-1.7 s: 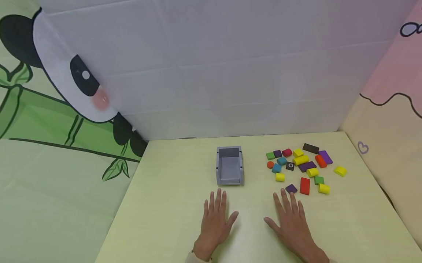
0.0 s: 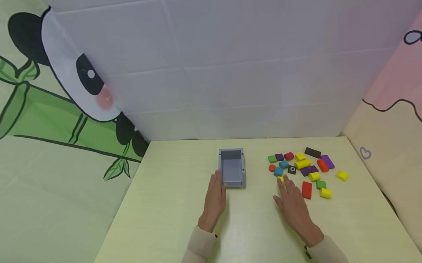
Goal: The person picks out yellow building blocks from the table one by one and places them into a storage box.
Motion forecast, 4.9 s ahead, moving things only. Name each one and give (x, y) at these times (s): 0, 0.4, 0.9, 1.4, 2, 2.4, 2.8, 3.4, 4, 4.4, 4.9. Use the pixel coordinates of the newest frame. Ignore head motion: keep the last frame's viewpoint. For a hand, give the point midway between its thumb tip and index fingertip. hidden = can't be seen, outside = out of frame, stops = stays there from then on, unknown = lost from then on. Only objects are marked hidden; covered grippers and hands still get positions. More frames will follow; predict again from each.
short yellow cylinder block: (280, 179) (280, 179) (280, 179) (280, 179) (279, 177) (279, 179) (276, 177) (268, 175) (259, 169) (251, 167) (239, 168)
right hand: (270, 188) (271, 184) (271, 180) (272, 176) (272, 178) (271, 180) (268, 178) (259, 176) (252, 170) (244, 168) (232, 170)

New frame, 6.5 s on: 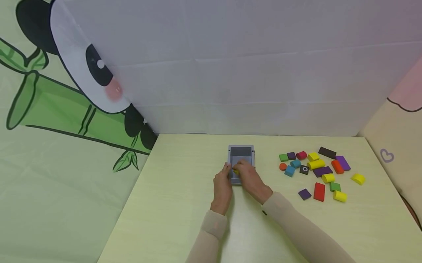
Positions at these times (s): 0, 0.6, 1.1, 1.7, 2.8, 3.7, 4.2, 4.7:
right hand: (230, 170) (228, 170) (227, 171) (228, 173) (233, 166) (249, 158) (266, 156) (286, 157)

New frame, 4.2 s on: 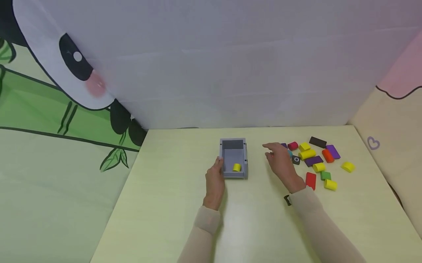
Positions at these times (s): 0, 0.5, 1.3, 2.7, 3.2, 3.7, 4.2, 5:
short yellow cylinder block: (319, 167) (319, 167) hidden (317, 168) (317, 167) (317, 166) (313, 162) (302, 159)
right hand: (259, 150) (278, 149) (301, 153) (311, 167) (311, 167) (310, 165) (305, 161) (295, 157)

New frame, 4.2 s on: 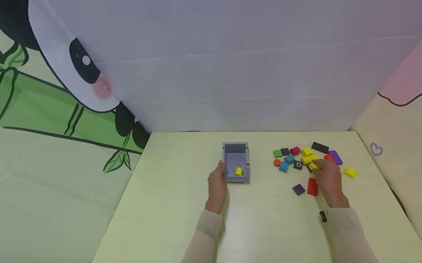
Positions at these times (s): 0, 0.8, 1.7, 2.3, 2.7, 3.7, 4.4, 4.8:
short yellow cylinder block: (315, 167) (304, 163) (281, 160) (270, 158) (262, 158) (246, 161) (239, 163) (233, 166)
right hand: (307, 165) (297, 162) (273, 159) (263, 157) (255, 157) (239, 160) (232, 163) (227, 166)

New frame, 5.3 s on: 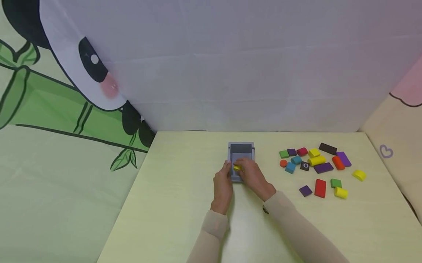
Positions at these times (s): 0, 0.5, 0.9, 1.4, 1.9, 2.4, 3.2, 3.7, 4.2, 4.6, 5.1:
right hand: (231, 167) (230, 167) (229, 168) (229, 168) (228, 167) (227, 166) (231, 163) (239, 158) (255, 152) (265, 152) (278, 151)

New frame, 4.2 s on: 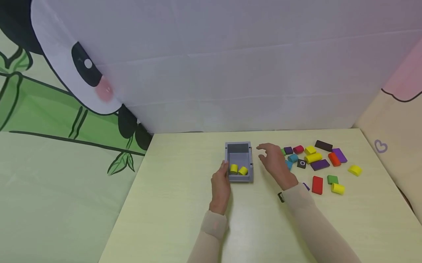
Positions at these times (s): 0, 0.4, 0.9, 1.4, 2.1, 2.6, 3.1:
right hand: (252, 152) (261, 151) (275, 149) (289, 150) (302, 155) stops

